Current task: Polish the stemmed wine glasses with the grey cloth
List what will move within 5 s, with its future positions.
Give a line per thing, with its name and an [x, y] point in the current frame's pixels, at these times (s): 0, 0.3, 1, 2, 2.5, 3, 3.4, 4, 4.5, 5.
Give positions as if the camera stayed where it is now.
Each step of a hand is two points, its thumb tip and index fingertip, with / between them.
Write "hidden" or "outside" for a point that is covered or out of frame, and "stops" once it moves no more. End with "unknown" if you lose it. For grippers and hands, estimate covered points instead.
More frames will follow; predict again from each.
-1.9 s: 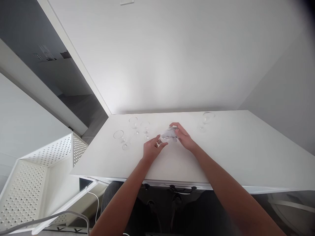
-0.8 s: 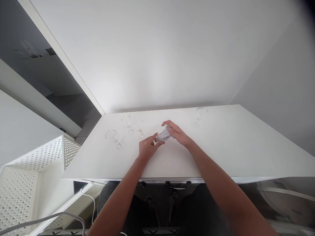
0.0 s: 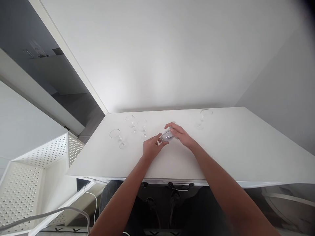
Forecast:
grey cloth: [168, 136] [174, 129] [165, 120] [163, 131] [168, 138] [171, 130] [163, 128] [161, 134] [164, 146] [163, 147]
clear stemmed wine glass: [164, 138] [165, 134] [160, 134] [159, 136] [162, 137] [163, 135] [158, 132] [156, 134] [156, 140] [155, 139]
left hand: [167, 142]/[162, 135] [167, 142]/[162, 136] [159, 136]/[159, 138] [158, 138]/[157, 139] [164, 143]/[162, 144] [161, 138]/[160, 138] [162, 137]/[159, 133] [160, 140]/[157, 131] [160, 141]/[156, 135] [155, 138]/[154, 134]
right hand: [171, 129]/[166, 130] [175, 126]/[174, 122] [166, 136]/[162, 137] [162, 141]/[159, 141] [165, 131]/[164, 135] [171, 125]/[172, 128] [166, 132]/[166, 131] [161, 140]/[162, 132] [164, 142]/[162, 140] [162, 143]/[159, 138]

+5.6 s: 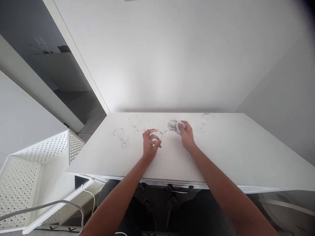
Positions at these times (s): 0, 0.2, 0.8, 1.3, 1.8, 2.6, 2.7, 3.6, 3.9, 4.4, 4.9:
grey cloth: [176, 126] [168, 132] [170, 132] [169, 133] [175, 137] hidden hidden hidden hidden [218, 141] [173, 132]
clear stemmed wine glass: [157, 136] [156, 137] [160, 139] [162, 139] [156, 137] [155, 135] [156, 134] [223, 124] [215, 122] stops
left hand: [161, 140]/[153, 132] [161, 140]/[153, 132] [167, 144]/[158, 132] [168, 145]/[162, 132] [162, 138]/[155, 130] [162, 137]/[153, 129] [162, 136]/[153, 130] [158, 134]/[157, 141] [157, 134]/[156, 141] [155, 135]/[150, 144] [148, 132]/[140, 131]
right hand: [178, 124]/[176, 123] [171, 127]/[166, 128] [168, 132]/[169, 129] [168, 133]/[169, 131] [174, 139]/[171, 140] [165, 147]/[156, 141] [165, 147]/[156, 140] [223, 143]/[215, 133] [217, 140]/[209, 129] [216, 142]/[212, 135] [179, 119]/[171, 122]

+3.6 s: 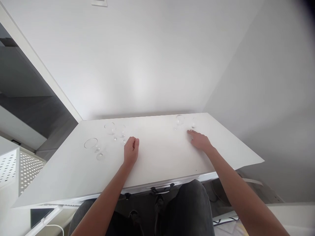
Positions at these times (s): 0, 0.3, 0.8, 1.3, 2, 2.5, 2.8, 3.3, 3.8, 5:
grey cloth: hidden hidden [190, 139] [151, 136] [149, 137] [146, 138] [146, 138] [146, 128] [148, 132] [144, 135]
clear stemmed wine glass: [122, 132] [122, 132] [122, 132] [122, 136] [125, 136] [136, 131] [138, 131] [142, 133] [145, 136] [144, 138]
left hand: [137, 140]/[136, 146] [136, 139]/[136, 147] [134, 141]/[130, 151] [127, 138]/[118, 138] [130, 136]/[125, 135] [138, 134]/[134, 130] [139, 135]/[134, 131] [143, 140]/[140, 133] [145, 141]/[143, 135] [146, 142]/[143, 136]
right hand: [194, 140]/[188, 132] [190, 138]/[183, 129] [189, 140]/[185, 134] [156, 123]/[149, 126] [158, 127]/[159, 122] [157, 131]/[155, 124] [152, 131]/[153, 132] [150, 131]/[150, 128] [153, 130]/[151, 121] [149, 132]/[144, 128]

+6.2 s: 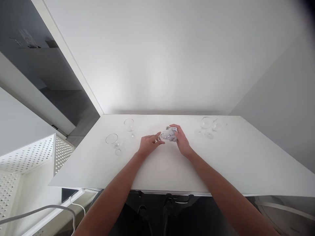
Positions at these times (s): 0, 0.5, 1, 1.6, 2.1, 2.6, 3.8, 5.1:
grey cloth: [169, 134] [181, 128] [167, 137] [167, 134] [168, 132] [165, 136] [167, 137] [166, 139]
clear stemmed wine glass: [165, 136] [163, 134] [162, 136] [164, 137] [160, 130] [161, 136] [161, 132] [157, 131]
left hand: [164, 142]/[162, 135] [162, 140]/[159, 133] [160, 137]/[157, 141] [163, 143]/[157, 146] [159, 134]/[155, 140] [160, 140]/[157, 144] [162, 137]/[161, 146] [159, 135]/[157, 125]
right hand: [175, 132]/[169, 128] [184, 125]/[183, 121] [174, 130]/[165, 132] [165, 142]/[164, 140] [171, 133]/[167, 133] [164, 145]/[161, 143] [164, 137]/[169, 137] [163, 139]/[167, 139]

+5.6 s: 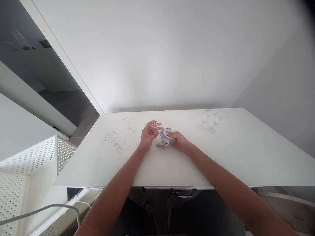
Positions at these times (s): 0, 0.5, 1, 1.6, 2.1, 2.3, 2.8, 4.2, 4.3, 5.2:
grey cloth: [166, 138] [168, 136] [170, 132] [172, 131] [169, 136] [170, 135] [172, 134] [178, 132] [178, 130] [169, 147]
clear stemmed wine glass: [157, 128] [157, 128] [154, 127] [153, 126] [158, 131] [163, 134] [166, 136] [159, 130] [158, 129] [164, 127]
left hand: [158, 131]/[156, 122] [159, 131]/[156, 121] [153, 127]/[151, 119] [156, 129]/[149, 120] [165, 137]/[157, 124] [169, 142]/[164, 128] [169, 141]/[168, 131] [165, 135]/[157, 123] [165, 134]/[156, 123] [165, 133]/[158, 120]
right hand: [166, 132]/[166, 135] [166, 131]/[169, 134] [169, 132]/[173, 129] [168, 132]/[173, 131] [169, 131]/[174, 131] [170, 132]/[176, 131] [170, 131]/[177, 130] [176, 126]/[179, 130] [174, 129]/[174, 130] [171, 145]/[161, 139]

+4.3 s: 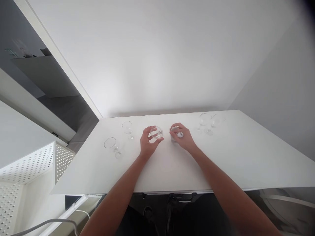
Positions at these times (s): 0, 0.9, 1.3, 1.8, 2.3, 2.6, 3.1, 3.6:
grey cloth: [176, 134] [168, 151] [175, 151] [185, 150] [198, 150] [167, 141] [159, 135] [162, 137]
clear stemmed wine glass: [156, 134] [162, 132] [202, 131] [222, 128] [221, 130] stops
left hand: [163, 138]/[154, 128] [163, 137]/[156, 125] [155, 132]/[154, 129] [155, 132]/[155, 130] [161, 135]/[163, 136] [164, 138]/[164, 137] [158, 133]/[154, 126] [149, 133]/[147, 131]
right hand: [172, 133]/[173, 134] [170, 149]/[160, 143] [203, 152]/[195, 140] [222, 151]/[214, 138] [197, 145]/[189, 138] [172, 124]/[164, 124] [160, 134]/[157, 129] [164, 130]/[163, 129]

